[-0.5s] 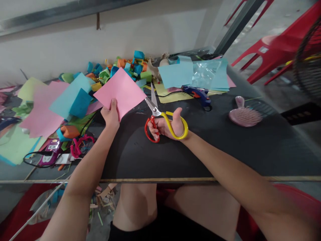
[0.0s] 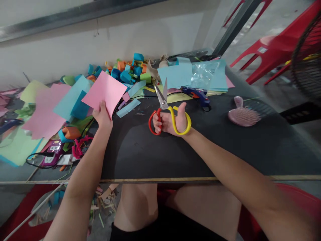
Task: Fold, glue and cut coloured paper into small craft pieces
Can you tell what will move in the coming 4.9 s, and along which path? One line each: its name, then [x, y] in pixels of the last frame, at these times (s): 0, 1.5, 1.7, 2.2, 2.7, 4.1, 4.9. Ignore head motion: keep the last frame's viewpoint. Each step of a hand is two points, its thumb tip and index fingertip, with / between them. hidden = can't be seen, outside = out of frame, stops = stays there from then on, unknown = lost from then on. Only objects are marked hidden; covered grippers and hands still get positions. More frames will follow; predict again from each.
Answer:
pink paper square: [105, 94] [134, 122] [134, 122] [127, 101] [115, 95] stops
scissors with red and yellow handles: [166, 109] [167, 110] [166, 111] [164, 114] [157, 122] stops
left hand: [102, 98]/[103, 100] [131, 117]/[131, 118] [131, 120]/[132, 121] [122, 102]/[121, 104] [110, 99]/[108, 101] stops
right hand: [185, 101]/[159, 121] [169, 109]/[156, 122] [160, 114]/[155, 120] [158, 120]/[154, 124] [162, 113]/[152, 138] [165, 111]/[151, 136] [165, 112]/[152, 136]

